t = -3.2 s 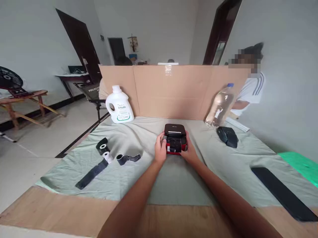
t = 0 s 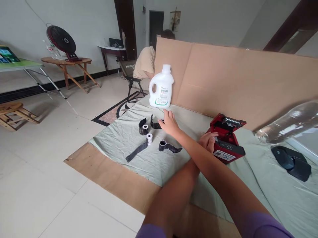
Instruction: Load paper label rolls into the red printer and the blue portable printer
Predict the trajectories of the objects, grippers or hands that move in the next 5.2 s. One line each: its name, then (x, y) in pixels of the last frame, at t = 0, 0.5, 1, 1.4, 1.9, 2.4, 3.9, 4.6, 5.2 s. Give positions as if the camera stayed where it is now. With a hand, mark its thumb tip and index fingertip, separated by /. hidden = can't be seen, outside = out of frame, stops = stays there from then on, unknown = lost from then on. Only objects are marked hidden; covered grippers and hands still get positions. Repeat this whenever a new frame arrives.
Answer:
red and black label printer: (226, 142) (226, 143) (227, 146) (231, 147) (229, 146) (230, 146) (226, 146) (229, 148) (224, 144)
black label roll with dark core: (163, 145) (163, 144) (214, 130) (222, 139) (230, 141) (230, 138) (226, 138) hidden hidden
left hand: (213, 137)/(221, 135) (212, 137)/(221, 135) (216, 140)/(215, 132) (227, 146)/(230, 146) (225, 138)/(231, 138) (227, 132)/(234, 133) (224, 134)/(229, 134) (234, 140)/(237, 143) (218, 138)/(218, 126)
right hand: (159, 120)/(161, 113) (162, 148)/(161, 144) (219, 126)/(213, 128) (225, 135)/(221, 134) (248, 124)/(243, 122) (250, 126)/(243, 124) (233, 137)/(232, 138) (250, 146)/(243, 142) (240, 146)/(231, 139)

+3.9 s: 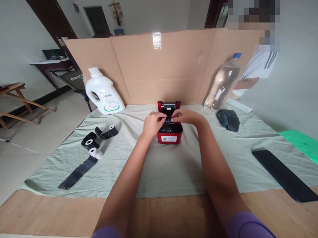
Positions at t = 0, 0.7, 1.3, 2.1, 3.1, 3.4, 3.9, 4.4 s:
red and black label printer: (170, 128) (170, 130) (170, 127) (170, 128) (120, 116) (110, 114) (106, 115) (106, 117)
left hand: (164, 118)/(168, 117) (169, 122)/(172, 123) (160, 124)/(162, 112) (160, 124)/(155, 112) unknown
right hand: (172, 119)/(173, 119) (182, 122)/(178, 120) (178, 125)/(174, 120) (178, 123)/(175, 118) unknown

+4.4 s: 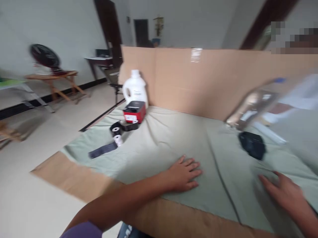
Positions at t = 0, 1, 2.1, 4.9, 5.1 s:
dark blue portable printer: (252, 144) (228, 143) (187, 138) stops
left hand: (199, 186)/(203, 172) (205, 196)/(208, 180) (202, 195)/(206, 182) unknown

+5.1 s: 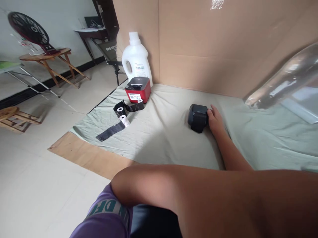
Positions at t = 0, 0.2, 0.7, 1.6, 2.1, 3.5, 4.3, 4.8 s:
right hand: (208, 109)/(209, 105) (207, 109)/(209, 105) (208, 110)/(209, 105) (208, 110)/(207, 105) (209, 109)/(208, 106) (212, 113)/(207, 110) (207, 105)/(203, 106) (204, 108)/(203, 109)

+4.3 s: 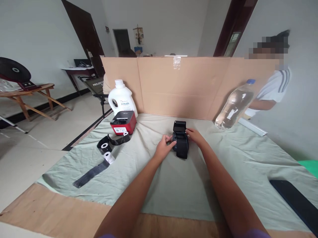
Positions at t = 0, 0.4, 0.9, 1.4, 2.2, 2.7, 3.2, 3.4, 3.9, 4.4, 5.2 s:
white label roll with dark strip: (109, 157) (109, 157) (109, 157) (109, 157) (109, 157) (107, 157) (143, 142) (159, 133) (158, 146) (159, 151) (163, 144)
black label roll with white core: (181, 138) (181, 138) (180, 137) (181, 126) (128, 138) stops
left hand: (175, 142)/(169, 141) (175, 142)/(169, 140) (174, 141)/(170, 140) (161, 139)/(162, 142) unknown
right hand: (186, 131)/(183, 131) (183, 134)/(183, 134) (179, 137)/(180, 135) (182, 118)/(182, 121) (124, 140)/(128, 139) (108, 159)/(101, 157) (142, 146)/(140, 145) (159, 134)/(160, 131) (160, 142)/(155, 135) (160, 143)/(156, 139) (166, 148)/(159, 140)

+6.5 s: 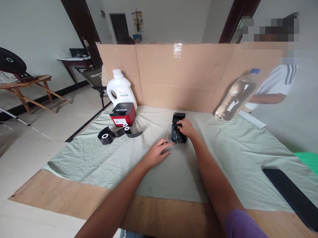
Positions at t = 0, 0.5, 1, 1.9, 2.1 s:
left hand: (170, 153)/(175, 145) (177, 144)/(179, 132) (175, 143)/(180, 140) (171, 135)/(170, 125) (175, 129)/(172, 123)
right hand: (179, 126)/(176, 124) (179, 121)/(184, 115) (182, 127)/(179, 124) (178, 128)/(178, 123) (178, 127)/(179, 122)

